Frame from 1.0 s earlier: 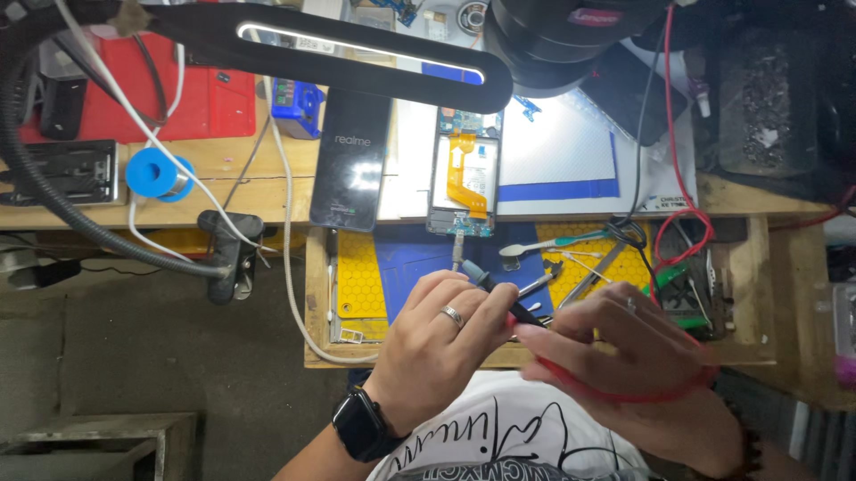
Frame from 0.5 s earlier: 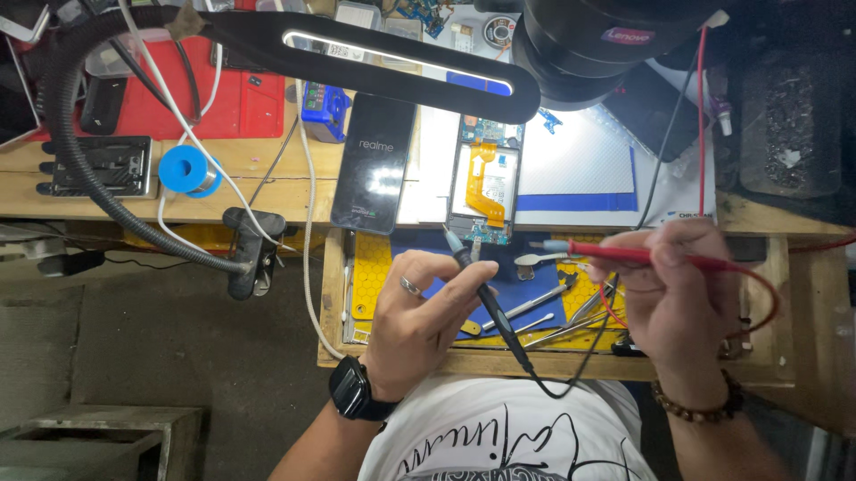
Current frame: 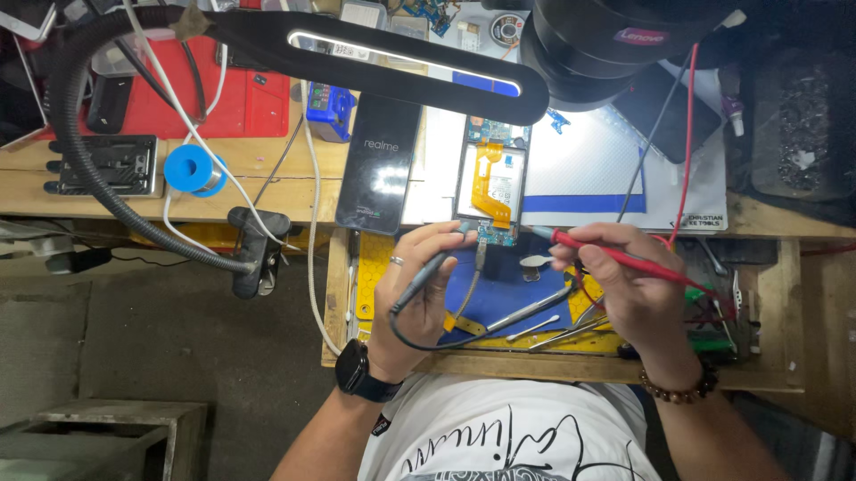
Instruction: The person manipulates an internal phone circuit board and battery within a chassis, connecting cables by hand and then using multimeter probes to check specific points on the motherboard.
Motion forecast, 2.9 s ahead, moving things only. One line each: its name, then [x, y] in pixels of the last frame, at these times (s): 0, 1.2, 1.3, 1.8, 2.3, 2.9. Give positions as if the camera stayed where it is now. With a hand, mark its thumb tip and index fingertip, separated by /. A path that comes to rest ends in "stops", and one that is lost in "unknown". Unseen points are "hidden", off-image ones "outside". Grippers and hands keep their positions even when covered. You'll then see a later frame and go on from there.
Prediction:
black multimeter probe: [421, 279] [423, 272] [424, 270] [426, 262] [426, 257] [424, 265]
red multimeter probe: [610, 254] [527, 229] [526, 226] [521, 215] [513, 211] [504, 221]
right hand: [588, 252]/[577, 239] [505, 218]/[502, 201] [503, 216]/[499, 196] [490, 208]/[492, 189] [475, 206]/[485, 183] [476, 207]/[477, 193]

